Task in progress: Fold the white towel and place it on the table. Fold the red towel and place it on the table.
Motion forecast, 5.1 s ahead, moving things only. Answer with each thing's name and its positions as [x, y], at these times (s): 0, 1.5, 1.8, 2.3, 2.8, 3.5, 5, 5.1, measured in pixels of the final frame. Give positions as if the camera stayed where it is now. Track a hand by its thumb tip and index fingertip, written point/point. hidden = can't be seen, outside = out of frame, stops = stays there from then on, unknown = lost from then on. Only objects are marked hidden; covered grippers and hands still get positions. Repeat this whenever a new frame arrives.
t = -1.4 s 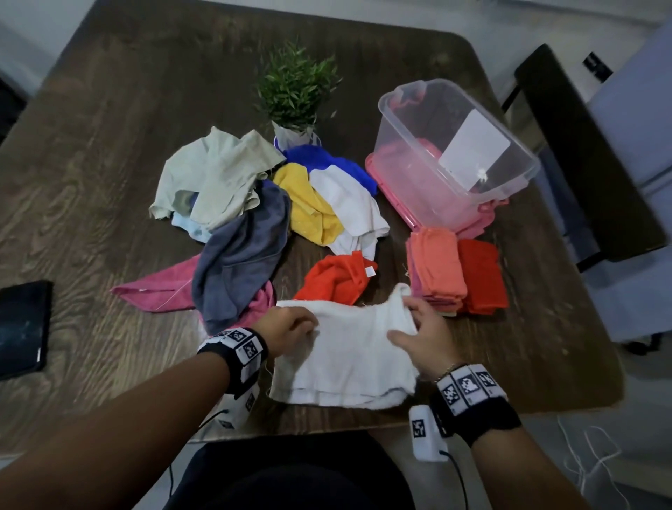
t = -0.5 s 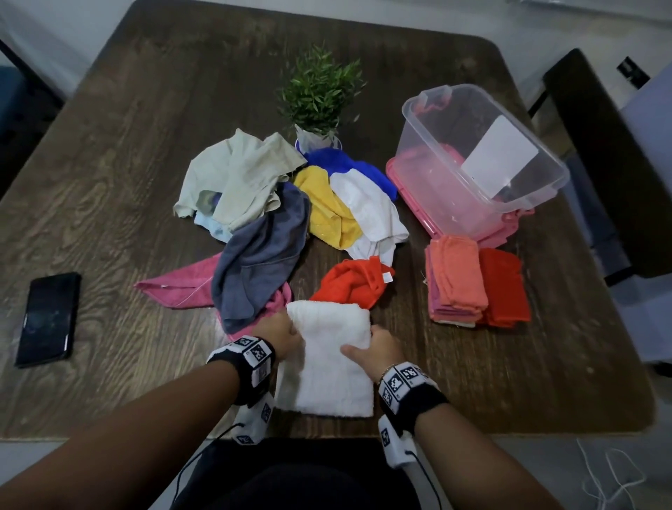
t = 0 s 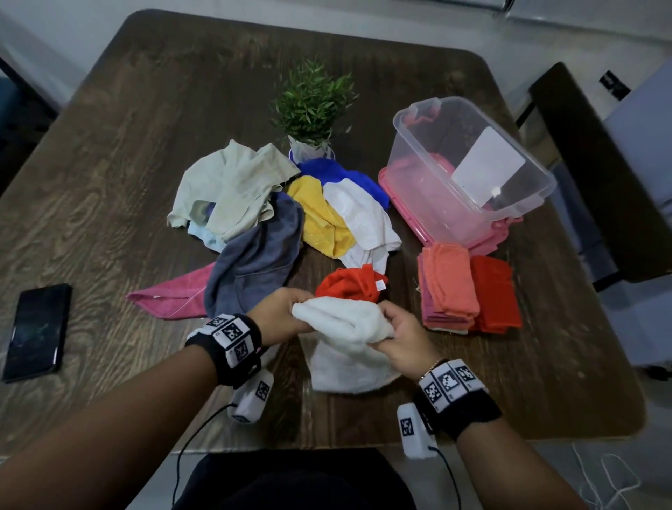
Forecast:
thick off-white towel: [346, 339] [348, 345] [341, 336] [395, 346] [489, 362] [471, 354] stops
red towel: [351, 284] [351, 284] [351, 284] [351, 284] [351, 284] [359, 300] [352, 256] [370, 262]
left hand: [323, 328]/[323, 314] [319, 331]/[321, 328] [323, 322]/[314, 319] [375, 347]/[367, 310] [438, 359]/[435, 339] [343, 309]/[329, 288] [301, 208]/[316, 205] [293, 203]/[309, 198]
right hand: [362, 342]/[362, 317] [381, 339]/[373, 334] [392, 336]/[386, 334] [415, 338]/[411, 332] [514, 356]/[527, 349] [472, 344]/[498, 336] [411, 198]/[403, 196] [441, 181]/[432, 182]

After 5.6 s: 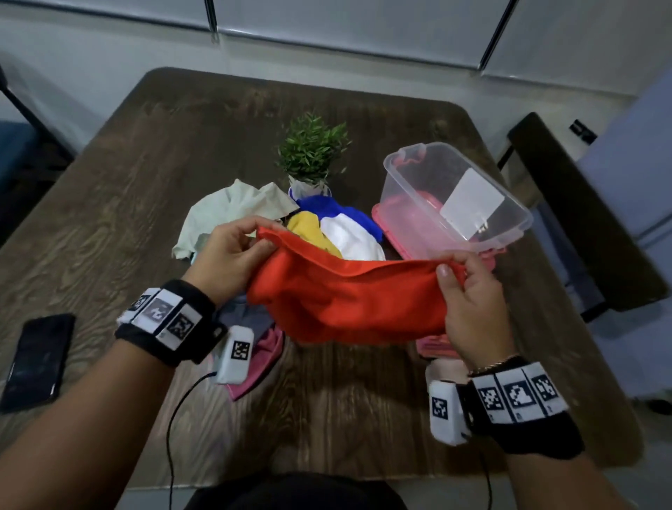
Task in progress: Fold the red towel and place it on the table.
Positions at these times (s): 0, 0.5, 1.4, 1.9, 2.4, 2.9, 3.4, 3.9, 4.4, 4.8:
red towel: [352, 297] [340, 328] [357, 297] [336, 338] [336, 354] [343, 337] [344, 294] [344, 281] [347, 268] [336, 324]
left hand: [280, 237]/[288, 233] [274, 250]/[282, 252] [260, 228]/[265, 227] [271, 309]/[279, 310] [268, 345]/[274, 344] [338, 298]/[340, 286] [319, 238]/[326, 235] [308, 228]/[318, 226] [304, 211]/[318, 200] [295, 336]/[312, 338]
right hand: [441, 265]/[433, 262] [429, 268]/[425, 267] [465, 262]/[461, 260] [416, 332]/[409, 327] [404, 396]/[395, 394] [340, 317]/[347, 274] [396, 255]/[389, 245] [387, 258]/[400, 255] [405, 233]/[404, 218] [379, 350]/[368, 347]

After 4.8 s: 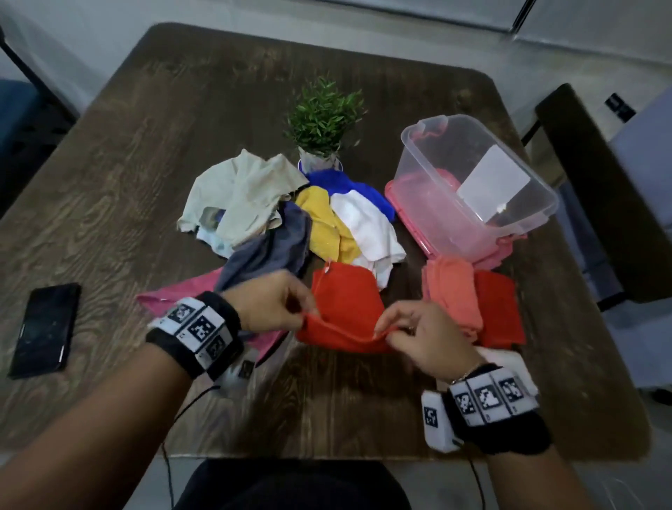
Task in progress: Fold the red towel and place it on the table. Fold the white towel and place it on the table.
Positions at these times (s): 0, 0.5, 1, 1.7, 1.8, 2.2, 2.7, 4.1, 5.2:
red towel: [344, 310] [335, 343] [335, 341] [339, 329] [333, 331] [351, 331] [509, 295] [478, 274] [501, 300]
small white towel: [363, 221] [363, 221] [363, 221] [363, 221] [363, 221] [363, 221] [363, 221] [369, 215] [334, 254]
left hand: [300, 318]/[318, 321] [316, 321]/[312, 293] [315, 389]/[323, 362] [331, 323]/[329, 300] [329, 331]/[330, 305] [346, 332]/[351, 317] [459, 289]/[463, 280] [369, 256]/[380, 232] [335, 210]/[334, 215]
right hand: [387, 337]/[376, 333] [369, 316]/[369, 293] [343, 391]/[343, 360] [353, 311]/[353, 304] [335, 321]/[340, 307] [350, 332]/[359, 314] [536, 297]/[527, 277] [475, 270]/[471, 266] [384, 259]/[379, 252]

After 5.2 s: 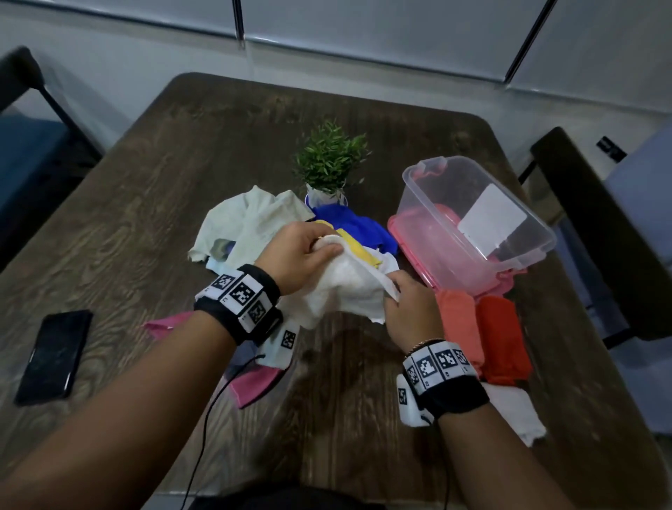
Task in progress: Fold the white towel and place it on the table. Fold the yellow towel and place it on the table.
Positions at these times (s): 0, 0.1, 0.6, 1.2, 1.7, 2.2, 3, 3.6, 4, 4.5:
small white towel: [338, 286] [339, 302] [338, 364] [341, 376] [343, 375] [351, 378] [320, 383] [323, 384] [377, 354] [412, 344]
left hand: [339, 244]/[338, 249] [324, 254]/[326, 254] [306, 326]/[312, 326] [299, 395]/[300, 390] [306, 359]/[308, 348] [312, 380]/[321, 360] [330, 355]/[321, 369] [321, 357]/[325, 340] [360, 347]/[364, 337] [389, 342]/[385, 338]
right hand: [386, 292]/[381, 285] [385, 299]/[381, 293] [381, 339]/[378, 338] [391, 392]/[377, 397] [372, 370]/[374, 361] [389, 379]/[400, 361] [332, 364]/[335, 371] [321, 396]/[333, 399] [385, 351]/[398, 330] [460, 331]/[461, 318]

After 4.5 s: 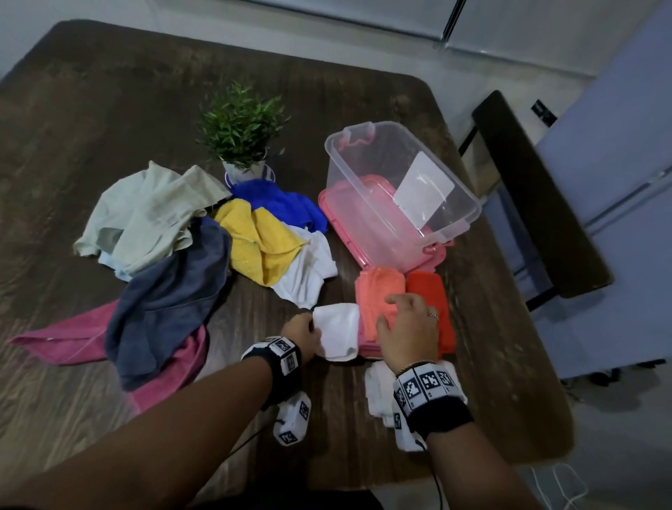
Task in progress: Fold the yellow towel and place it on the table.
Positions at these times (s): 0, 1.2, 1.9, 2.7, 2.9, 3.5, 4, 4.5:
small white towel: [336, 331] [319, 327] [181, 405] stops
yellow towel: [258, 242] [236, 271] [232, 290] [234, 263] [237, 276] [251, 349] [248, 376] [249, 383]
left hand: [317, 329]/[314, 325] [218, 206]/[224, 203] [191, 262]/[178, 262] [120, 206]/[108, 181] [127, 195]/[128, 200] [170, 245]/[174, 247] [166, 389]/[170, 387] [171, 407]/[162, 399]
right hand: [382, 315]/[384, 300] [336, 341]/[335, 337] [276, 223]/[285, 242] [352, 213]/[350, 219] [351, 216]/[346, 223] [341, 258]/[345, 252] [326, 394]/[319, 391] [317, 383]/[338, 390]

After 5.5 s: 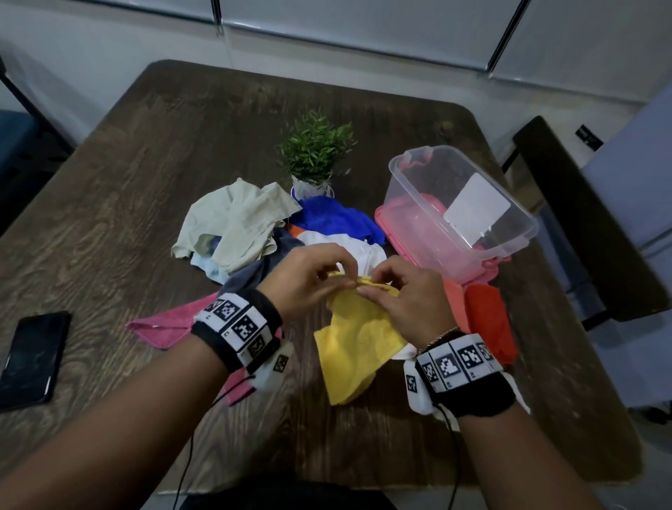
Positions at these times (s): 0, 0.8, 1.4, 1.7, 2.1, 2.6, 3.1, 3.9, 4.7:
small white towel: [405, 353] [405, 353] [405, 353] [405, 353] [405, 353] [405, 353] [405, 353] [405, 353] [471, 319]
yellow towel: [357, 336] [348, 310] [348, 265] [357, 260] [325, 394] [326, 390] [327, 372] [323, 378] [451, 305]
left hand: [355, 284]/[357, 271] [322, 256]/[323, 256] [308, 203]/[316, 201] [307, 237]/[306, 232] [287, 399]/[294, 392] [320, 391]/[317, 381] [306, 414]/[316, 381] [317, 375]/[318, 356] [396, 339]/[398, 322]
right hand: [358, 290]/[370, 284] [394, 280]/[396, 271] [410, 221]/[403, 205] [412, 258]/[402, 254] [364, 403]/[359, 402] [343, 381]/[346, 376] [345, 391]/[343, 382] [337, 376]/[327, 341] [462, 304]/[465, 285]

